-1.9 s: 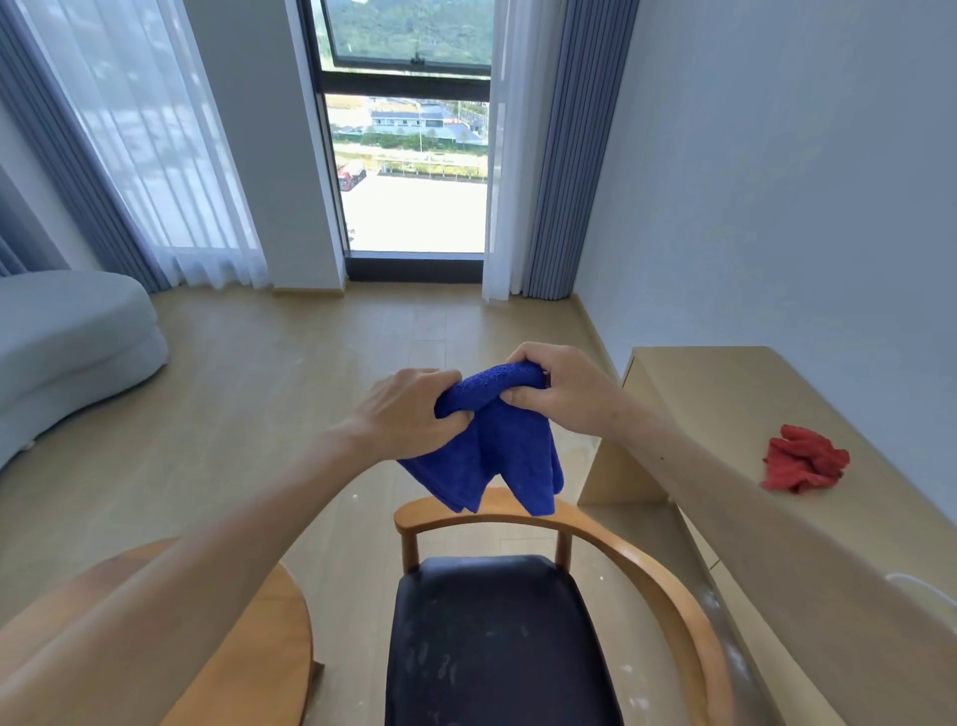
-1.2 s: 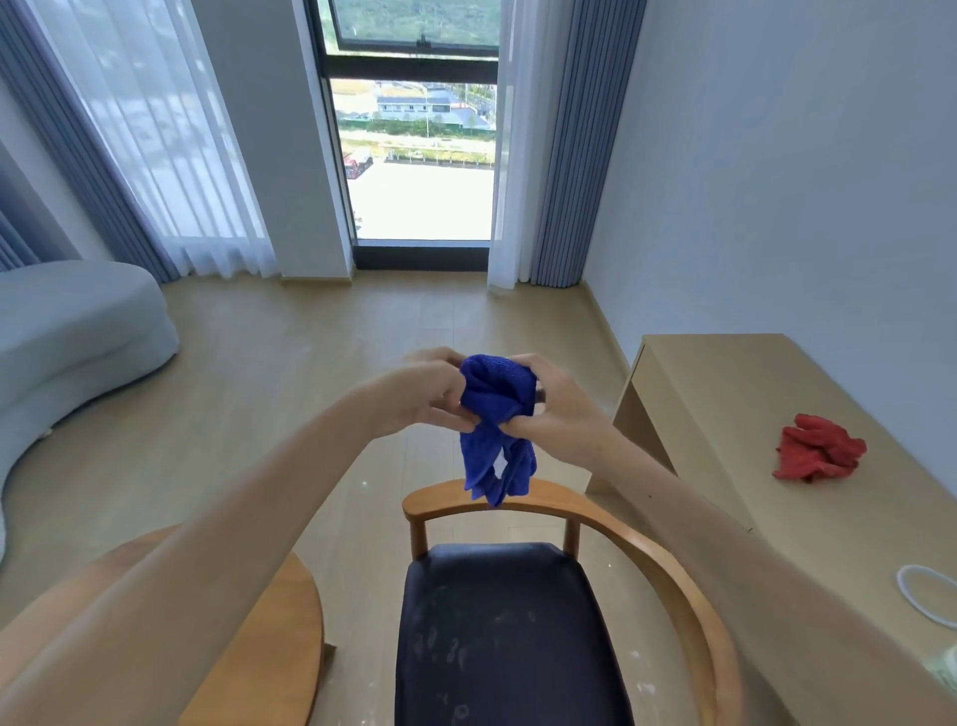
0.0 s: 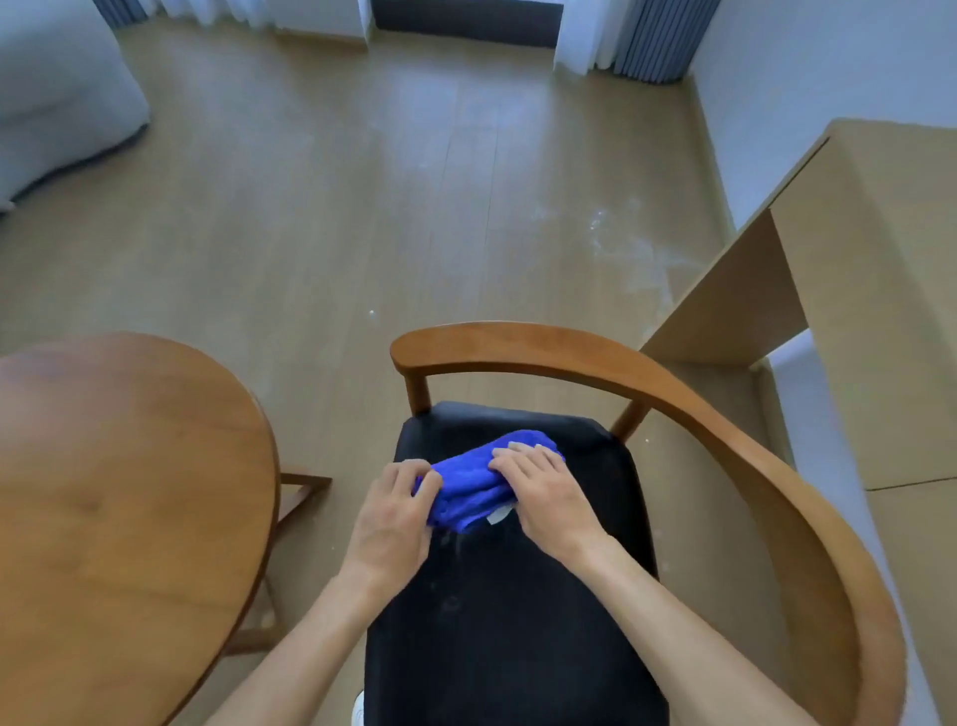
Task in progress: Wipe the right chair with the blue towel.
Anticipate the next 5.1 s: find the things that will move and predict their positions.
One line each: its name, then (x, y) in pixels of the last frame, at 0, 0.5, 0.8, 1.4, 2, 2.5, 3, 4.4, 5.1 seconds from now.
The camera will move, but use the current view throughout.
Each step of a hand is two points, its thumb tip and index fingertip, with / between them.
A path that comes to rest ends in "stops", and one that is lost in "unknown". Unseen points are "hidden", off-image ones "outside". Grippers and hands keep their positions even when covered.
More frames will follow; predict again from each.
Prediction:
blue towel: (481, 479) (474, 508) (464, 512) (510, 527) (497, 515) (421, 435) (431, 574) (427, 480) (418, 493)
left hand: (416, 526)/(433, 498) (473, 555)/(474, 509) (497, 527)/(493, 490) (529, 542)/(546, 505) (509, 517)/(519, 479) (434, 440)/(452, 407) (435, 589)/(464, 571) (427, 484)/(440, 453) (417, 499)/(421, 467)
right hand: (525, 511)/(498, 477) (590, 529)/(594, 505) stops

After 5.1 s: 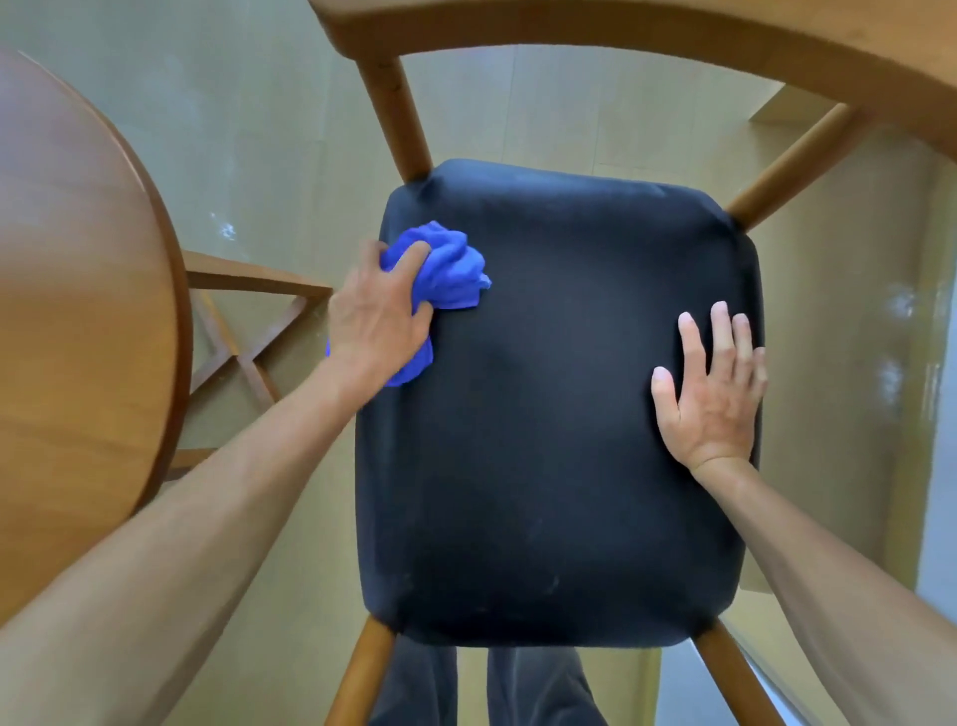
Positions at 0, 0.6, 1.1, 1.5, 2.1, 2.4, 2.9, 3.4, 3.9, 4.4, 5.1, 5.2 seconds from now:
blue towel: (411, 302) (495, 445) (487, 449) (531, 450) (734, 359) (628, 561) (680, 269) (502, 372) (474, 569) (546, 458) (599, 432) (565, 497)
left hand: (410, 311)/(415, 262) (488, 486)/(533, 412) (386, 448)/(395, 386) (363, 444)/(403, 395) (376, 456)/(404, 400) (381, 461)/(406, 403) (382, 457)/(409, 396) (334, 474)/(361, 464) (293, 440)/(314, 420) (380, 454)/(403, 426) (426, 564)/(460, 426) (437, 545)/(468, 414)
right hand: (665, 368)/(692, 319) (575, 432)/(567, 379) (525, 457)/(479, 406) (549, 491)/(528, 425) (765, 387)/(745, 324) (667, 612)/(633, 551) (681, 271)/(710, 230) (549, 382)/(514, 340) (418, 560)/(440, 568) (561, 512)/(545, 469) (600, 487)/(601, 437) (569, 556)/(563, 502)

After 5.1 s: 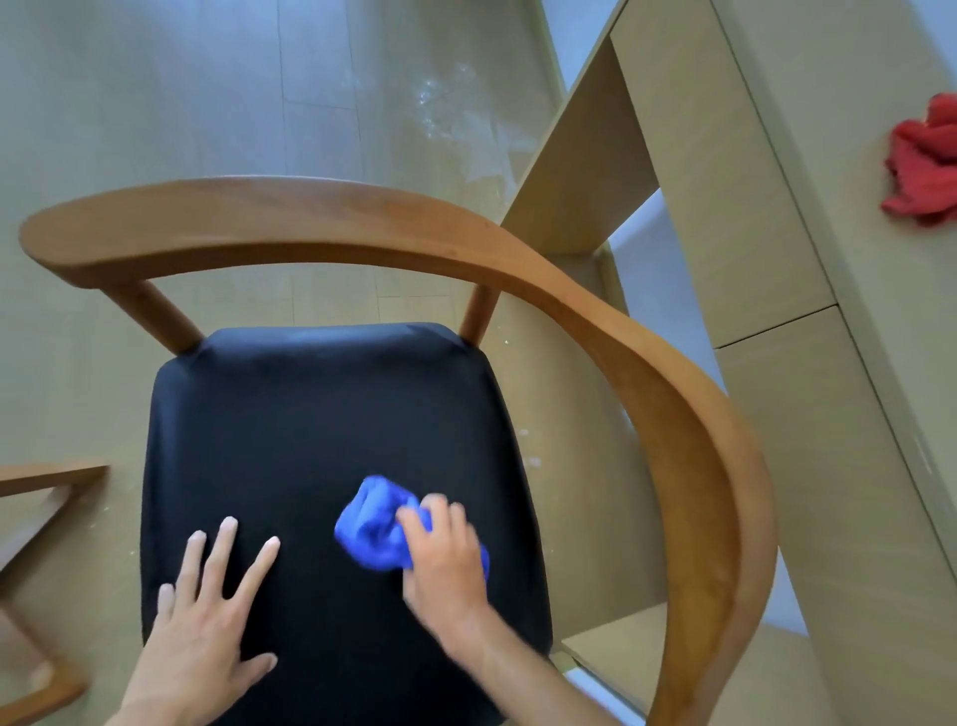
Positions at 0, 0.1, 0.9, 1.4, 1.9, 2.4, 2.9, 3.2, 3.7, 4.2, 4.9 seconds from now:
blue towel: (401, 533) (383, 605) hidden hidden hidden hidden hidden hidden hidden hidden outside
left hand: outside/(272, 574) (260, 720)/(278, 559) unknown
right hand: (413, 582)/(402, 536) (398, 663)/(382, 611) unknown

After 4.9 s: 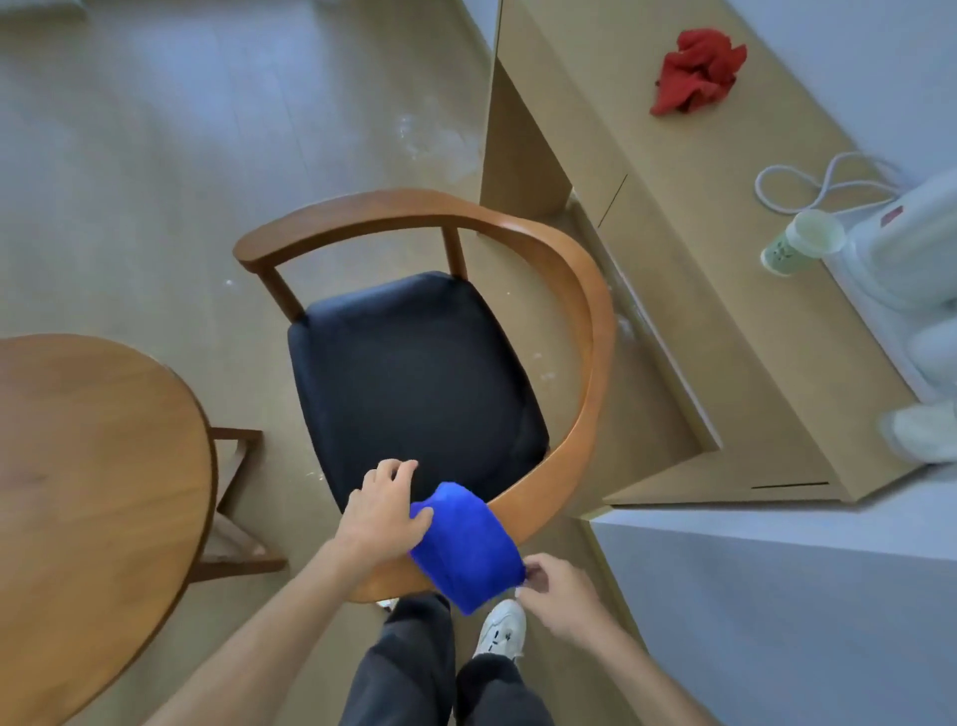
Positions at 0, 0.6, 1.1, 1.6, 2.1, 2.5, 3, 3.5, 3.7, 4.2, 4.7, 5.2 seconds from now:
blue towel: (465, 546) (417, 556) (475, 530) (474, 526) (477, 527) (558, 450) (523, 485) (526, 492) (568, 440) (609, 297) (606, 294) (616, 377)
left hand: (430, 503)/(414, 461) (449, 572)/(427, 532) (513, 540)/(489, 502) (511, 535)/(485, 499) (401, 525)/(387, 500) (397, 525)/(387, 492) (396, 528)/(387, 495) (403, 522)/(393, 494) (508, 471)/(495, 451) (562, 441)/(543, 419) (561, 445)/(547, 425) (593, 388)/(574, 371)
right hand: (516, 587)/(511, 570) (528, 465)/(525, 460) (540, 460)/(526, 442) (553, 448)/(530, 440) (434, 544)/(454, 504) (545, 457)/(558, 430) (517, 501)/(518, 472) (508, 510)/(512, 477) (556, 457)/(563, 428) (607, 301)/(619, 278) (596, 297)/(619, 273) (607, 378)/(628, 351)

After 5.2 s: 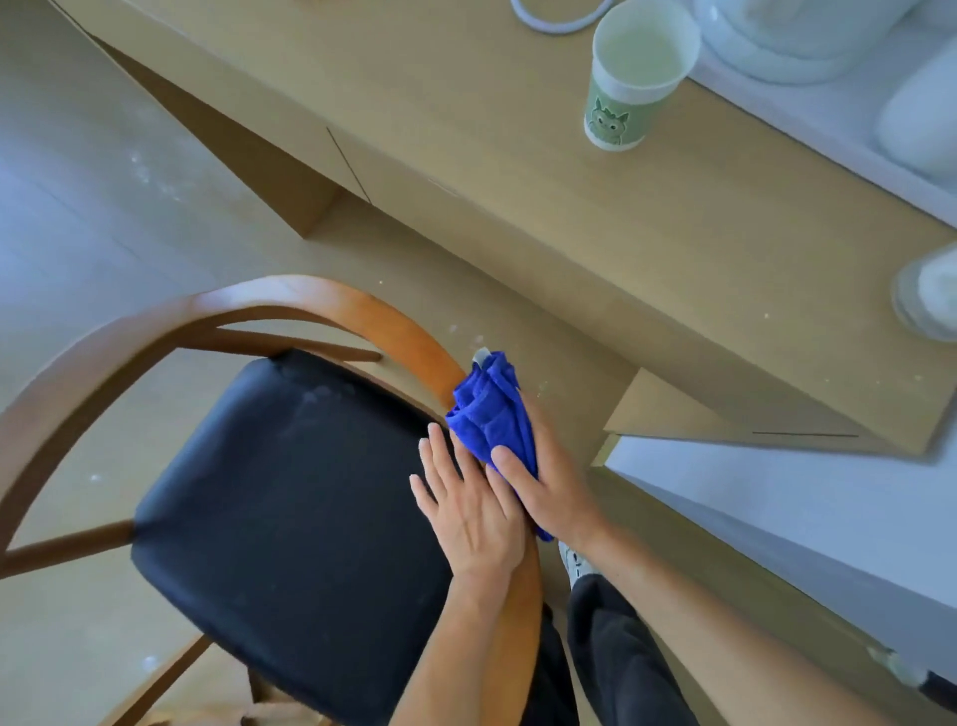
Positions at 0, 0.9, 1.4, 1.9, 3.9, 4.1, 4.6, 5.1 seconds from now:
blue towel: (499, 433) (392, 302) (446, 338) (468, 354) hidden outside (26, 406) (31, 437)
left hand: (484, 455)/(455, 426) (491, 448)/(462, 430) (491, 448)/(468, 442) (492, 447)/(469, 427) unknown
right hand: (489, 442)/(495, 382) (385, 306)/(380, 254) (435, 334)/(425, 290) (450, 338)/(437, 308) unknown

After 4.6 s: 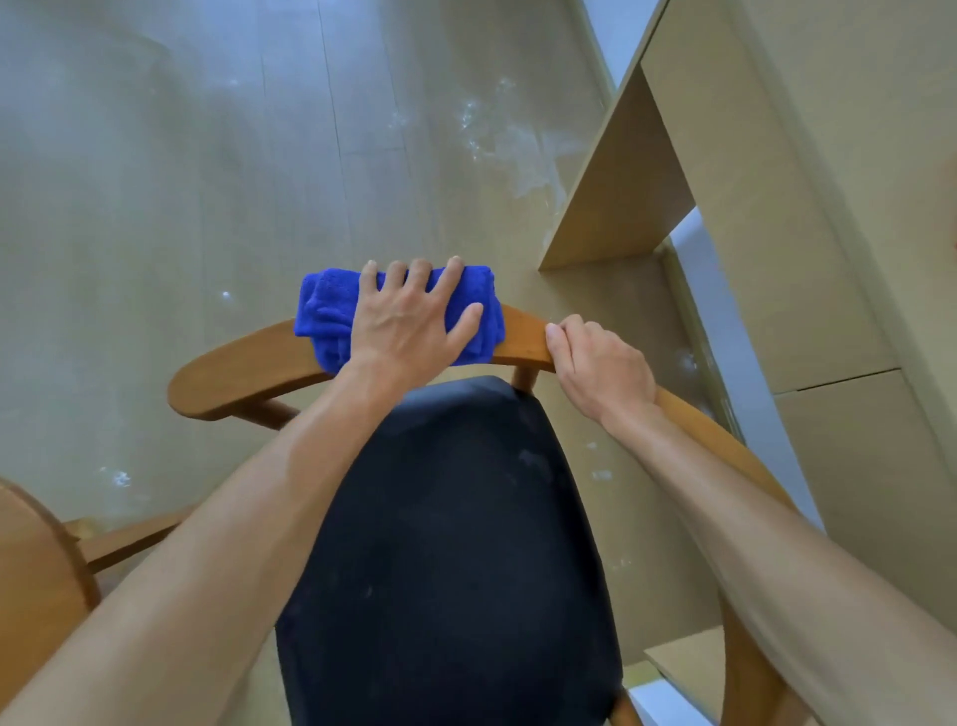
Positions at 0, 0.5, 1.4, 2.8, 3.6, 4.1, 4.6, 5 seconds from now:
blue towel: (399, 316) (378, 344) (454, 325) (321, 358) (316, 499) hidden hidden hidden
left hand: (467, 306)/(438, 274) (446, 325)/(411, 296) (512, 314)/(481, 302) (380, 338)/(355, 316) (381, 487)/(330, 434) unknown
right hand: (553, 322)/(566, 345) (555, 325)/(569, 351) (558, 328)/(573, 352) (555, 327)/(570, 352) (374, 536)/(350, 373) unknown

